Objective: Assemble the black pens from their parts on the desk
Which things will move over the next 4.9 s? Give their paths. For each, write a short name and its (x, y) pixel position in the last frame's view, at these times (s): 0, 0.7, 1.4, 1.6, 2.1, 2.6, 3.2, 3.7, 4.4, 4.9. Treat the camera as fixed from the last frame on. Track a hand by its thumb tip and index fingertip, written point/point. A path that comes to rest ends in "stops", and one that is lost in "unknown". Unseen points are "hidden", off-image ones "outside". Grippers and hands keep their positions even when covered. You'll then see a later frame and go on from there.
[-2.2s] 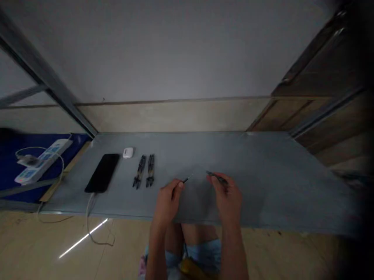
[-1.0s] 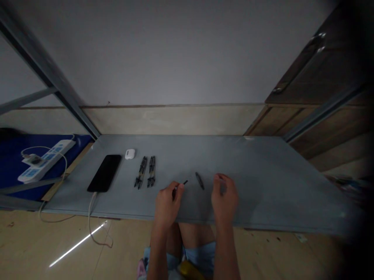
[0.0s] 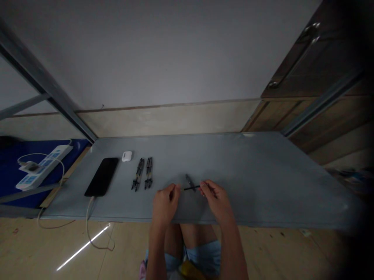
black pen lower grip section: (172, 194) (164, 190) stops
left hand: (180, 186)/(179, 197) (170, 179)/(170, 192) stops
right hand: (199, 182)/(199, 191) (197, 182)/(195, 186) (196, 184)/(194, 185) (197, 183)/(195, 189) (196, 185)/(195, 193) (196, 184)/(196, 189) (195, 185)/(195, 191) (195, 185)/(194, 188) (197, 185)/(196, 188) (198, 184)/(201, 197)

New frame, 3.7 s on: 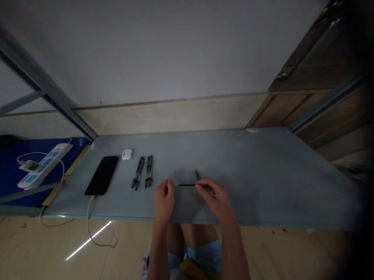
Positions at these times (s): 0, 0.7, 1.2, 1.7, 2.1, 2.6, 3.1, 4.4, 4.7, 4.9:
thin black ink refill: (188, 185) (190, 186) (190, 188) (190, 188) (190, 187) (190, 187) (201, 185) stops
black pen lower grip section: (167, 190) (167, 190) (167, 191) (167, 191) (167, 191) (167, 192) (191, 191) stops
left hand: (171, 179)/(172, 193) (172, 180)/(172, 194) (172, 180)/(172, 194) (172, 181)/(172, 194) (172, 180)/(172, 194) (172, 180)/(173, 194) (191, 191)/(189, 200) (189, 194)/(187, 203) (191, 195)/(188, 204) (189, 195)/(185, 203)
right hand: (197, 185)/(196, 187) (200, 185)/(199, 188) (200, 184)/(203, 196) (203, 183)/(207, 199) (200, 186)/(201, 191) (200, 185)/(201, 193) (208, 181)/(207, 184) (206, 182)/(204, 184) stops

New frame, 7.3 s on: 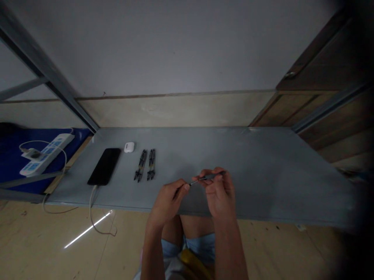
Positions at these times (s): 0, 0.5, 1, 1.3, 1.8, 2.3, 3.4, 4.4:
black pen upper barrel with clip: (213, 177) (201, 177) (194, 183) (195, 180) (196, 181) (198, 180) hidden (162, 167)
left hand: (188, 186)/(187, 197) (188, 185)/(191, 190) (193, 187)/(193, 182) (191, 184)/(192, 186) (192, 183)/(194, 187) (195, 184)/(198, 187) (194, 182)/(200, 176) (170, 172)/(173, 172)
right hand: (217, 175)/(213, 173) (204, 174)/(202, 173) (190, 178)/(192, 181) (195, 177)/(192, 176) (198, 177)/(193, 178) (198, 179)/(193, 178) (196, 174)/(200, 181) (188, 177)/(179, 178)

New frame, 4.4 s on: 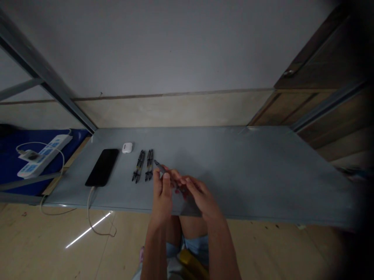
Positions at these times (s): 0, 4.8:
black pen upper barrel with clip: (160, 167) (217, 180)
right hand: (186, 177)/(178, 179) (232, 177)/(222, 185)

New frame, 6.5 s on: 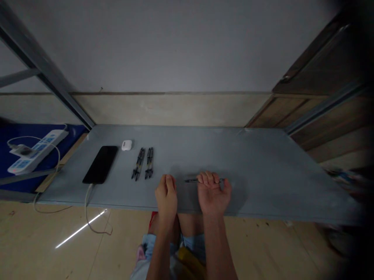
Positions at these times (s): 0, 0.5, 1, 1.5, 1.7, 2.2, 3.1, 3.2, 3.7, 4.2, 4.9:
black pen upper barrel with clip: (214, 180) (210, 177) (205, 176) (205, 178) (204, 179) (203, 189) (196, 182) (195, 182) (196, 180) (199, 179) (202, 175)
black pen lower grip section: (192, 180) (188, 179) (187, 187) (187, 188) (187, 189) (197, 218) (191, 206) (191, 206) (191, 204) (191, 207) (185, 189)
left hand: (169, 174)/(175, 184) (185, 179)/(187, 184) (189, 188)/(187, 195) (190, 188)/(189, 193) (191, 191)/(192, 198) (200, 224)/(201, 236) (196, 210)/(193, 226) (196, 212)/(193, 228) (197, 210)/(192, 226) (191, 203)/(200, 218) (183, 191)/(185, 196)
right hand: (228, 177)/(220, 184) (222, 172)/(214, 182) (214, 169)/(204, 176) (211, 168)/(206, 176) (215, 168)/(203, 174) (206, 180)/(200, 191) (197, 172)/(189, 180) (198, 171)/(190, 182) (196, 173)/(192, 185) (202, 170)/(192, 180) (210, 168)/(198, 175)

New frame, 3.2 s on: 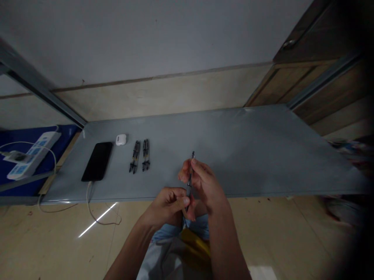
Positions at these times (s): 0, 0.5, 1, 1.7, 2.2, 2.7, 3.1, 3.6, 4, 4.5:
black pen upper barrel with clip: (191, 169) (191, 168) (195, 166) (198, 161) (217, 165) (211, 163) (205, 165) (206, 166) (205, 166) (208, 163)
black pen lower grip section: (188, 193) (188, 191) (188, 194) (182, 177) (192, 165) (189, 166) (183, 167) (185, 167) (184, 168) (188, 167)
left hand: (192, 198)/(191, 213) (194, 196)/(191, 211) (188, 190)/(198, 203) (180, 179)/(183, 184) (172, 155)/(178, 162) (149, 170)/(159, 173) (153, 166)/(160, 171) (156, 165)/(161, 169) (160, 162)/(168, 167) (184, 166)/(188, 174)
right hand: (193, 158)/(185, 170) (191, 160)/(188, 173) (197, 156)/(188, 167) (205, 153)/(193, 161) (233, 160)/(221, 169) (223, 159)/(215, 166) (217, 160)/(209, 170) (220, 160)/(211, 170) (223, 159)/(211, 170) (219, 156)/(212, 165)

